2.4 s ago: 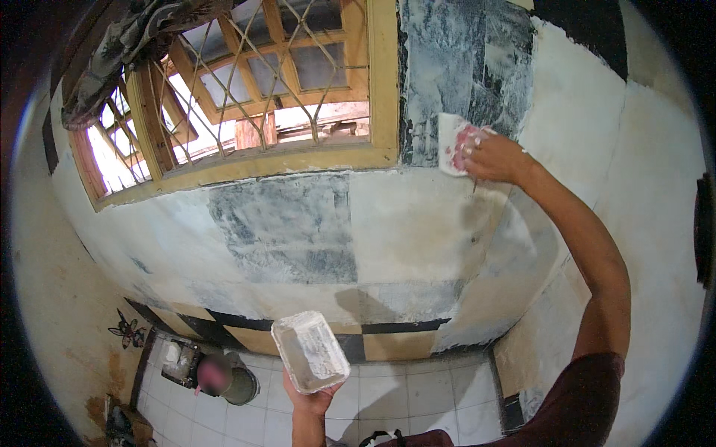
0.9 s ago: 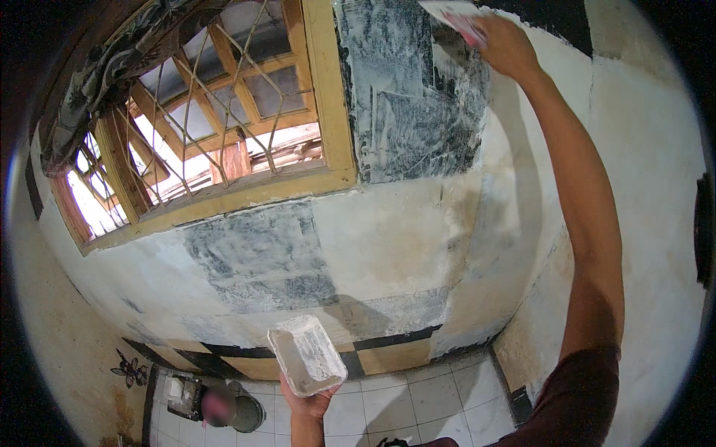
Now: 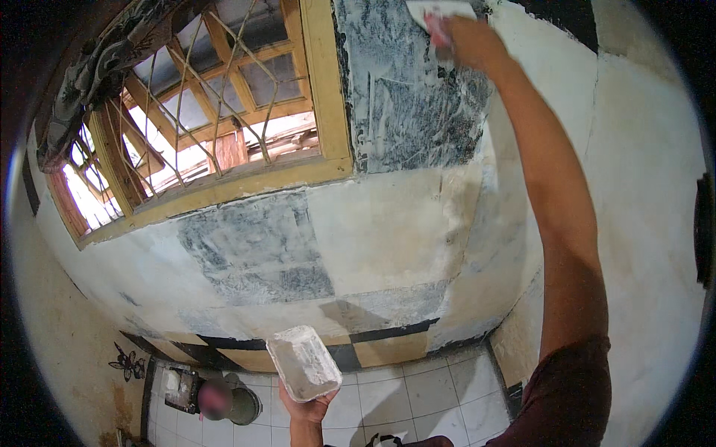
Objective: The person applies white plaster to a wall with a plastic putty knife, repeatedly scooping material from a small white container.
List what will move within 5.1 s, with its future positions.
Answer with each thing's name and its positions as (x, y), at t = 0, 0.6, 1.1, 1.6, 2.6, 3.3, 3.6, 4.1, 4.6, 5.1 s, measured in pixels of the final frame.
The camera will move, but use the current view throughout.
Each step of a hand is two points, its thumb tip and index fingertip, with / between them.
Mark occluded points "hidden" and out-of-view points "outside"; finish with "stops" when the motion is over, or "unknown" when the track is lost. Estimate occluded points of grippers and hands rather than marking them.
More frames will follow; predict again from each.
red plaster-coated putty knife: (437, 19) (479, 106) (387, 49) (431, 180) (368, 58) (381, 155) (468, 116) (447, 59) (355, 25) (420, 143)
small white plaster container: (303, 363) (303, 372) (290, 379) (304, 373) (300, 373) (294, 376) (286, 383) (301, 372) (294, 372) (304, 367)
left hand: (281, 372)/(304, 355) (282, 378)/(307, 362) (271, 387)/(294, 370) (284, 381)/(309, 367) (279, 383)/(304, 366) (273, 385)/(297, 368) (267, 390)/(289, 373) (280, 379)/(306, 363) (272, 380)/(297, 361) (280, 375)/(307, 358)
right hand: (453, 39)/(449, 27) (470, 115)/(477, 98) (398, 76)/(386, 51) (439, 200)/(428, 189) (376, 77)/(368, 69) (373, 181)/(377, 167) (452, 133)/(457, 122) (435, 72)/(441, 60) (360, 49)/(355, 27) (438, 154)/(427, 139)

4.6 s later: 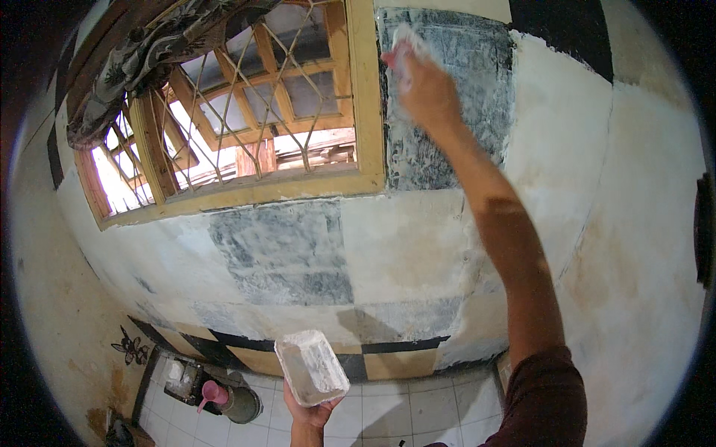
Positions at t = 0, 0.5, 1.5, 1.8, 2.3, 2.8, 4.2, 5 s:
red plaster-coated putty knife: (404, 51) (453, 164) (427, 107) (419, 48) (457, 157) (460, 217) (453, 177) (418, 75)
small white plaster container: (311, 368) (322, 364) (315, 366) (315, 367) (316, 367) (305, 374) (303, 380) (301, 373)
left hand: (288, 373)/(316, 358) (297, 369)/(326, 356) (294, 372)/(320, 358) (294, 372)/(321, 358) (293, 373)/(321, 360) (283, 381)/(308, 367) (279, 389)/(305, 374) (277, 383)/(303, 366)
right hand: (407, 74)/(403, 53) (469, 176)/(460, 162) (448, 131)/(441, 114) (434, 71)/(423, 57) (470, 178)/(466, 164) (470, 218)/(468, 220) (449, 204)/(445, 187) (417, 94)/(418, 87)

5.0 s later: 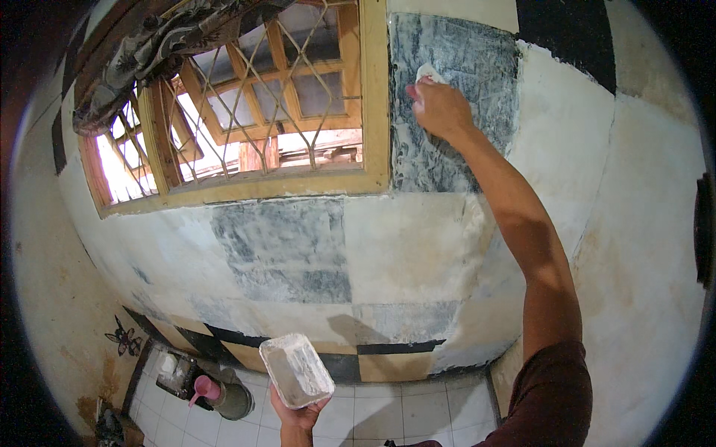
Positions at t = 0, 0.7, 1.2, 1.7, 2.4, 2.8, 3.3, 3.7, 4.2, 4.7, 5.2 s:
red plaster-coated putty knife: (425, 80) (430, 26) (466, 200) (486, 98) (480, 169) (500, 189) (409, 143) (499, 169) (500, 143) (450, 112) (469, 170)
small white plaster container: (296, 370) (300, 365) (322, 365) (333, 367) (326, 371) (320, 370) (302, 378) (296, 383) (301, 380) (316, 374) (322, 369)
left hand: (272, 379)/(298, 363) (277, 371)/(304, 356) (298, 369)/(327, 359) (310, 368)/(338, 358) (300, 372)/(329, 361) (295, 374)/(323, 362) (279, 386)/(305, 371) (273, 388)/(300, 373) (280, 385)/(307, 370) (293, 379)/(321, 367) (298, 374)/(328, 362)
right hand: (423, 98)/(424, 92) (439, 48)/(433, 35) (470, 216)/(463, 202) (488, 130)/(482, 123) (480, 198)/(473, 185) (487, 194)/(491, 186) (396, 165)/(391, 155) (480, 172)/(485, 159) (479, 148)/(482, 142) (438, 146)/(437, 141) (459, 203)/(453, 192)

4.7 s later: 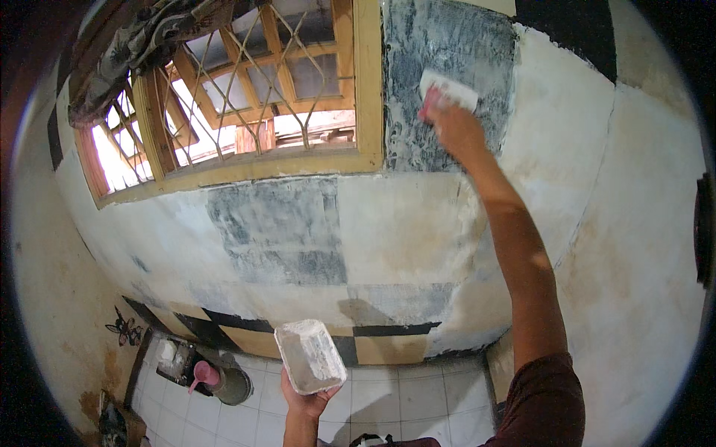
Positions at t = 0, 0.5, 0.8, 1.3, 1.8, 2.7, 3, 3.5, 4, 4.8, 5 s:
red plaster-coated putty knife: (443, 94) (463, 152) (449, 222) (398, 309) (358, 322) (348, 316) (345, 318) (342, 317) (363, 325) (466, 215) (437, 192)
small white plaster container: (310, 355) (316, 350) (311, 353) (306, 341) (310, 321) (309, 315) (318, 318) (315, 315) (319, 328) (310, 343) (309, 343)
left hand: (288, 361)/(315, 348) (292, 356)/(322, 344) (288, 359)/(315, 347) (281, 346)/(312, 332) (280, 323)/(313, 313) (278, 316)/(303, 305) (286, 317)/(310, 308) (283, 312)/(308, 305) (291, 327)/(323, 322) (284, 345)/(313, 337) (284, 344)/(312, 335)
right hand: (431, 127)/(429, 122) (452, 185)/(447, 173) (444, 228)/(440, 216) (417, 315)/(415, 309) (372, 321)/(369, 315) (360, 315)/(362, 310) (357, 319)/(362, 317) (353, 320)/(355, 315) (378, 327)/(375, 320) (444, 230)/(457, 220) (433, 219)/(436, 204)

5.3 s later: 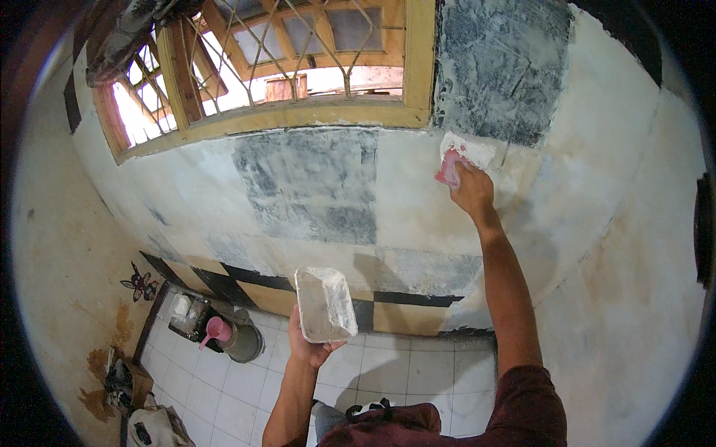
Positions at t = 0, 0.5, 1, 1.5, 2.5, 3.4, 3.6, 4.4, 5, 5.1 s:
red plaster-coated putty knife: (461, 156) (479, 196) (530, 177) (426, 173) (474, 164) (413, 181) (410, 198) (488, 218) (500, 176) (508, 170)
right hand: (460, 184)/(459, 166) (484, 204)/(486, 191) (518, 178)/(522, 168) (421, 183)/(425, 169) (459, 195)/(458, 183) (409, 200)/(409, 188) (414, 217)/(416, 210) (476, 216)/(480, 212) (489, 188)/(490, 188) (484, 186)/(487, 183)

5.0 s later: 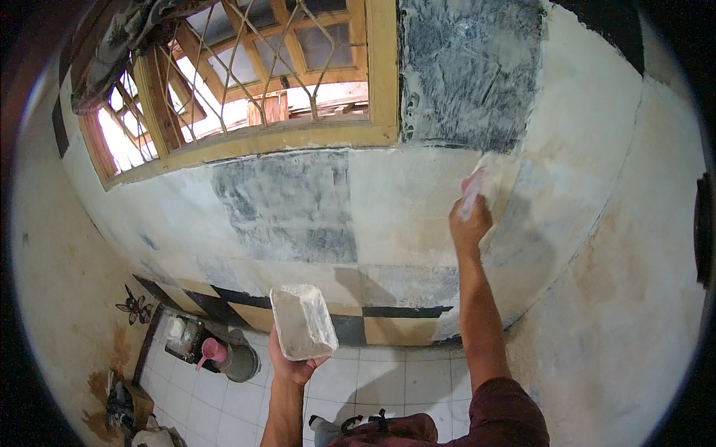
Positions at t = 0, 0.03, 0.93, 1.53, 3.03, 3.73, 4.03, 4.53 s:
red plaster-coated putty knife: (473, 186) (481, 179) (437, 173) (479, 169) (437, 218) (491, 172) (451, 237) (436, 226)
small white plaster container: (303, 322) (304, 322) (302, 313) (286, 324) (287, 315) (294, 315) stops
left hand: (278, 322)/(308, 313) (278, 322)/(309, 312) (278, 315)/(307, 305) (261, 327)/(290, 315) (263, 318)/(294, 307) (266, 317)/(299, 306) (269, 323)/(298, 311) (265, 323)/(296, 311)
right hand: (463, 199)/(464, 199) (458, 197)/(460, 194) (441, 191)/(443, 178) (462, 184)/(464, 179) (444, 229)/(440, 226) (489, 205)/(484, 195) (460, 253)/(456, 237) (445, 243)/(453, 230)

